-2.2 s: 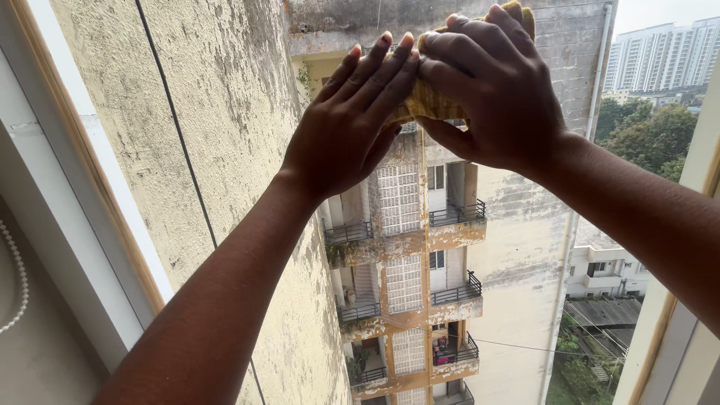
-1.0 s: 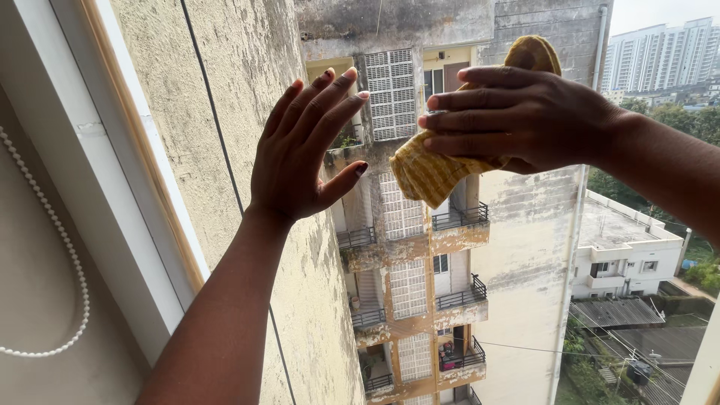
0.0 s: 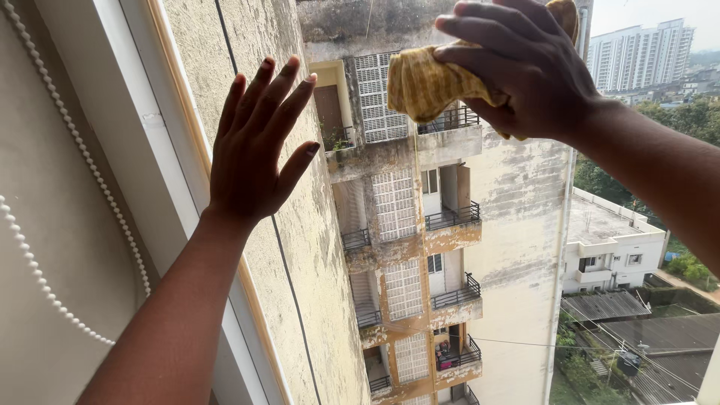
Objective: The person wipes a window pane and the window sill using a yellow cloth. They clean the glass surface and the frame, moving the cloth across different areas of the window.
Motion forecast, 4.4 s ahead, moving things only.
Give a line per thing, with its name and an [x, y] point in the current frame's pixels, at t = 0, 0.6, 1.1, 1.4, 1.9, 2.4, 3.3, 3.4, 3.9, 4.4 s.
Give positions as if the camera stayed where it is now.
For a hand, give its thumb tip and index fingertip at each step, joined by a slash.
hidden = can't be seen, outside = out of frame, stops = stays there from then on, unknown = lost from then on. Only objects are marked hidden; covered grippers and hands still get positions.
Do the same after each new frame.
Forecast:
yellow striped cloth: [478, 70] [412, 172] [376, 66] [346, 143] [399, 56] [339, 148] [344, 216] [354, 223] [332, 194] [385, 254]
left hand: [320, 140]/[310, 78] [318, 168]/[283, 94] [309, 162]/[266, 83] [300, 160]/[243, 77] [279, 142]/[247, 80] [269, 147]/[218, 80] [260, 139]/[229, 76] [259, 143]/[226, 80] [235, 158]/[219, 92] [277, 159]/[248, 95]
right hand: [458, 94]/[442, 57] [404, 195]/[372, 180] [349, 92]/[349, 38] [321, 171]/[304, 133] [381, 73]/[367, 30] [320, 181]/[291, 150] [335, 249]/[303, 225] [351, 251]/[314, 240] [308, 216]/[298, 178] [372, 273]/[348, 258]

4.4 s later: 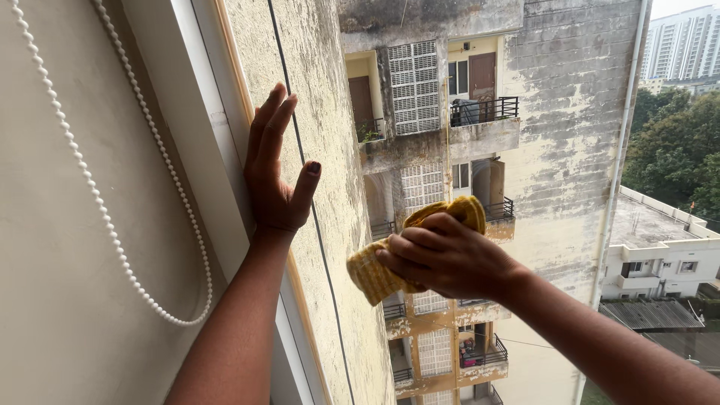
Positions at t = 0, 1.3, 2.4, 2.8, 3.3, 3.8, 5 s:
yellow striped cloth: [414, 250] [508, 139] [489, 181] [498, 271] [532, 174] [522, 279] [685, 166]
left hand: [317, 155]/[291, 95] [380, 168]/[373, 112] [362, 172]/[357, 127] [347, 184]/[346, 142] [326, 187]/[329, 153] [484, 148]/[478, 103] [482, 155]/[485, 113]
right hand: [401, 268]/[378, 252] [485, 151]/[492, 113] [469, 196]/[468, 165] [483, 283]/[462, 279] [510, 192]/[513, 154] [510, 290]/[490, 287] [661, 176]/[669, 137]

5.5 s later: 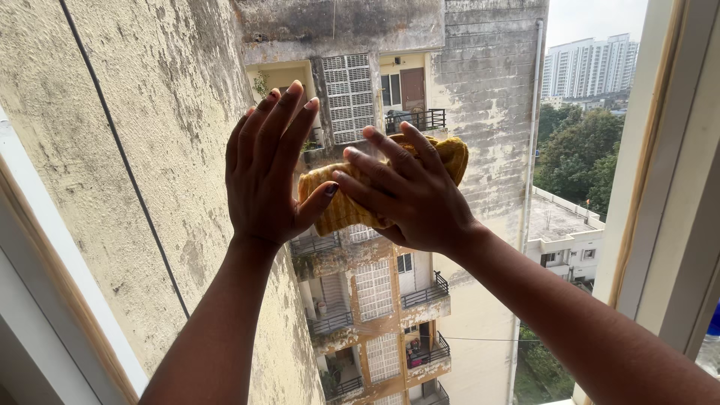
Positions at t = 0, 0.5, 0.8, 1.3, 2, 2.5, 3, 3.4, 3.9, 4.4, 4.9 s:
yellow striped cloth: [380, 186] [527, 63] [576, 114] [507, 205] [535, 73] [575, 101] [485, 255] [577, 155] [448, 219] [487, 111] [427, 193]
left hand: [337, 176]/[310, 103] [332, 169]/[313, 107] [338, 167]/[319, 108] [332, 163]/[326, 113] [335, 165]/[325, 113] [335, 166]/[329, 121] [334, 165]/[331, 121] [337, 169]/[332, 123] [337, 174]/[318, 117] [330, 173]/[305, 117] [316, 174]/[278, 110]
right hand: [353, 204]/[335, 175] [512, 78]/[527, 37] [556, 130]/[587, 95] [496, 212]/[499, 185] [509, 84]/[536, 33] [570, 115]/[571, 73] [472, 259]/[457, 240] [567, 171]/[579, 142] [432, 240]/[417, 206] [484, 132]/[474, 85] [417, 213]/[386, 192]

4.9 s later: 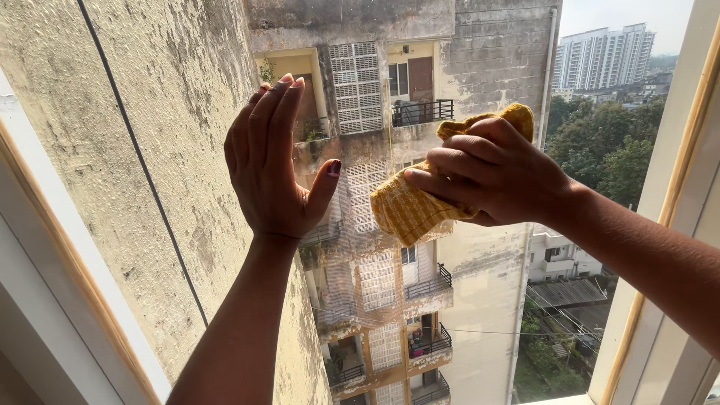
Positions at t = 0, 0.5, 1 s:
yellow striped cloth: [448, 180] [436, 38] [436, 132]
right hand: [436, 201]/[405, 178] [401, 58]/outside [425, 154]/[393, 127]

